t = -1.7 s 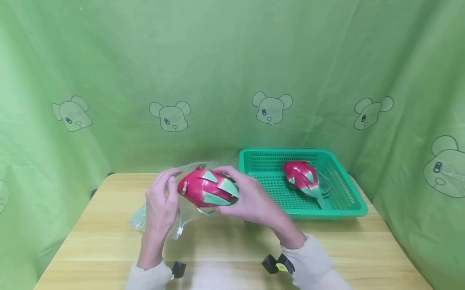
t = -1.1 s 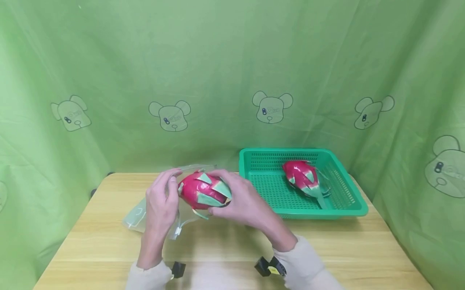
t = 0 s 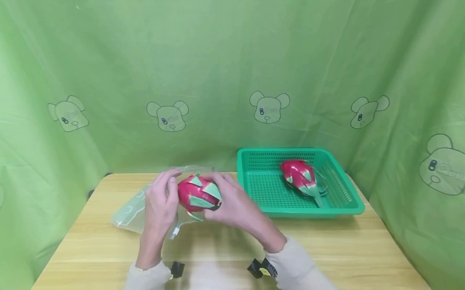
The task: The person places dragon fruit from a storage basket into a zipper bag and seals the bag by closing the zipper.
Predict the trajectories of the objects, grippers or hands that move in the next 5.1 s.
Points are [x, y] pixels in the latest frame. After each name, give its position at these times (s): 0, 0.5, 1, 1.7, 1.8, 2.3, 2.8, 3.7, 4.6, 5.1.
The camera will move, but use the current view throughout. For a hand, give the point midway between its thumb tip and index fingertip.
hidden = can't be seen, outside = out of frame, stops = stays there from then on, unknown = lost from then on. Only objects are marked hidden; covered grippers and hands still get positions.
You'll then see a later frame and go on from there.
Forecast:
pink dragon fruit: [198, 194] [194, 196] [191, 198] [190, 200] [190, 200] [189, 203] [190, 202] [193, 203] stops
clear zipper bag: [141, 209] [142, 209] [143, 209] [144, 210] [143, 210] [144, 211] [146, 211] [178, 211] stops
right hand: [215, 194] [209, 196] [206, 198] [202, 202] [202, 202] [203, 204] [204, 204] [205, 200] [228, 203] [237, 211]

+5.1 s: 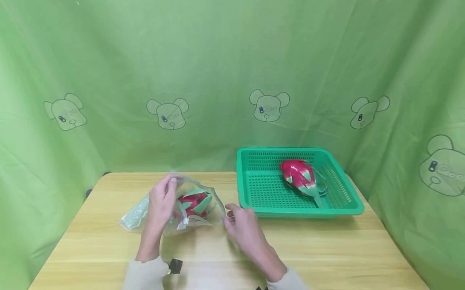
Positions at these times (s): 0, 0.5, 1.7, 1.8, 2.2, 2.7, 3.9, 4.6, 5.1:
left hand: [192, 178] [192, 177] [192, 177] [192, 177] [191, 177] [193, 177] [190, 174] [184, 173] [182, 172]
right hand: [236, 211] [235, 211] [232, 211] [232, 211] [232, 210] [232, 207] [233, 197] [232, 188] [234, 184]

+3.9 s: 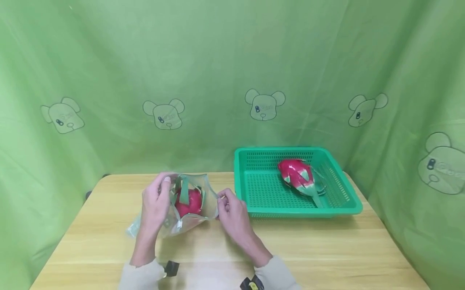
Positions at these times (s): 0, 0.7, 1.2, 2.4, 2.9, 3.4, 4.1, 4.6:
pink dragon fruit: [188, 201] [190, 207] [191, 208] [196, 209] [197, 210] stops
clear zipper bag: [179, 209] [180, 210] [181, 208] [185, 199] [186, 195] [188, 189] stops
left hand: [185, 175] [179, 174] [177, 173] [165, 158] [161, 149] [162, 142] [161, 135] [164, 139]
right hand: [229, 198] [229, 188] [230, 185] [232, 162] [233, 152] [236, 144] [234, 137] [233, 142]

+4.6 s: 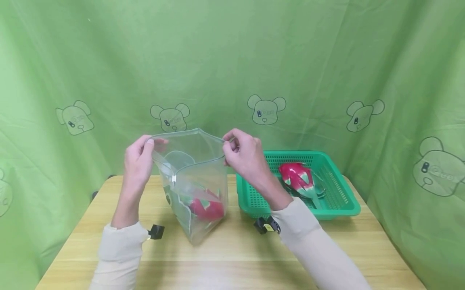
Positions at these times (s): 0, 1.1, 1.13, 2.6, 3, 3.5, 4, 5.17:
left hand: [171, 140] [182, 147] [182, 147] [184, 149] stops
right hand: [236, 144] [236, 152] [236, 152] [256, 158] [263, 156] [271, 154] [277, 153] [292, 157]

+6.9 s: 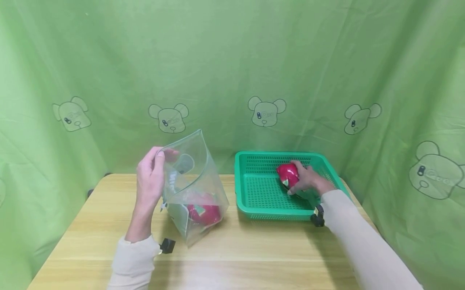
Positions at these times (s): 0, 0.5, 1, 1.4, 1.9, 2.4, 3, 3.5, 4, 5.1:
pink dragon fruit: [291, 176] [294, 177] [296, 179] [298, 180] [298, 177] [301, 173] [304, 173] [301, 173] [302, 170] [310, 166]
right hand: [300, 175] [302, 176] [303, 176] [305, 177] [304, 176] [304, 170] [303, 166] [301, 165] stops

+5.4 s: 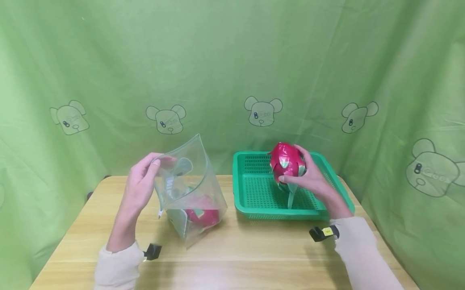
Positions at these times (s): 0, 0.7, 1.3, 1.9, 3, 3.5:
pink dragon fruit: [288, 163] [292, 159] [300, 157] [297, 159] [296, 156] [292, 158]
left hand: [178, 159] [176, 162] [174, 163] stops
right hand: [299, 160] [307, 156] [316, 156] [312, 159] [310, 159] [308, 162]

